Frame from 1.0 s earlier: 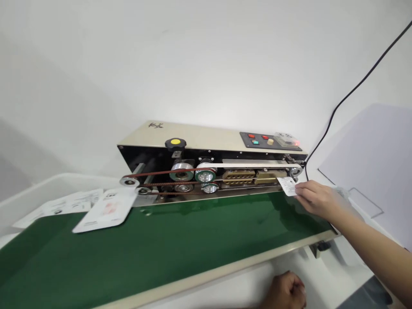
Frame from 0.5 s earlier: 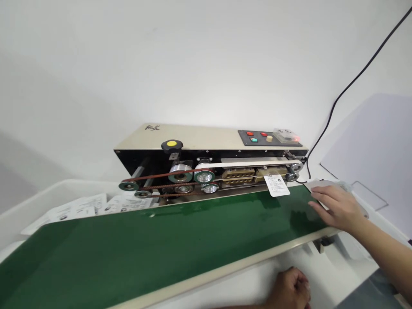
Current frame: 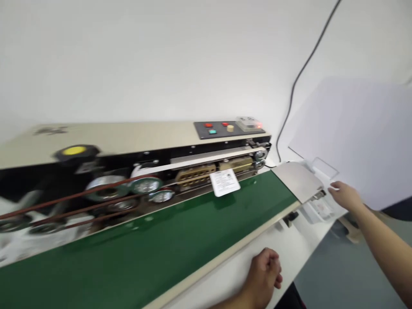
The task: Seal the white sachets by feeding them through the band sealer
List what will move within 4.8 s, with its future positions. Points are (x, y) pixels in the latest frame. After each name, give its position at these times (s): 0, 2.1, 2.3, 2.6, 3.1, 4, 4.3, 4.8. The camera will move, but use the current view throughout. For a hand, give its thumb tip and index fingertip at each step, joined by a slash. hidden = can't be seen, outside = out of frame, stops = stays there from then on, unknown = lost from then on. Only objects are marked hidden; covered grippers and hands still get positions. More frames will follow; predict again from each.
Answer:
stack of white sachets: hidden hidden hidden (331, 191) (360, 200) (275, 255) (279, 268) (285, 280)
left hand: (282, 254)/(280, 260) (285, 258)/(282, 261) (285, 258)/(282, 262) (285, 258)/(281, 261) (282, 256)/(281, 259) (280, 253)/(279, 244) (284, 256)/(280, 246) (289, 277)/(287, 264)

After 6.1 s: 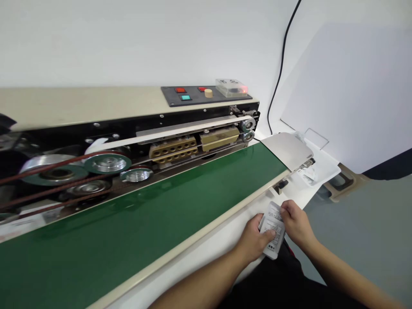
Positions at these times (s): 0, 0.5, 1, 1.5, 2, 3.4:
stack of white sachets: (272, 233) (272, 237) (272, 236) (271, 237) (272, 235) (275, 224)
white sachet: hidden (276, 211) (280, 212) (282, 210) (286, 213) (267, 138)
right hand: (282, 209)/(282, 213) (285, 207)/(284, 210) (287, 206)/(288, 210) (288, 203)/(285, 199) (289, 216)/(291, 215) (276, 136)/(271, 143)

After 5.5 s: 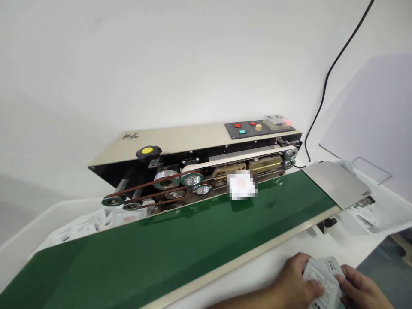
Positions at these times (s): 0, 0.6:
white sachet: (333, 268) (329, 260)

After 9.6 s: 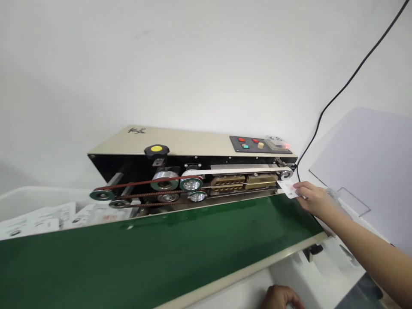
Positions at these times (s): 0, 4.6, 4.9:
left hand: outside outside/(291, 281) outside/(289, 279)
right hand: (299, 192)/(298, 197) outside outside

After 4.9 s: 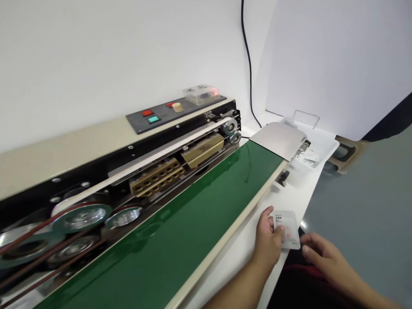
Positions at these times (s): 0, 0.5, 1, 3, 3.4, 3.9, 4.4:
white sachet: (286, 229) (286, 231) (320, 219) (184, 162) (155, 180) (134, 198) (134, 198)
left hand: (286, 224)/(273, 208) (285, 222)/(272, 209) (283, 219)/(278, 214) (289, 231)/(283, 226) (290, 231)/(284, 228) (292, 232)/(286, 229) (287, 227)/(278, 230)
right hand: (300, 246)/(299, 248) (288, 236)/(289, 236) (317, 220)/(320, 226) (236, 145)/(238, 141) (229, 153)/(231, 150) (289, 116)/(291, 115) (335, 129)/(335, 129)

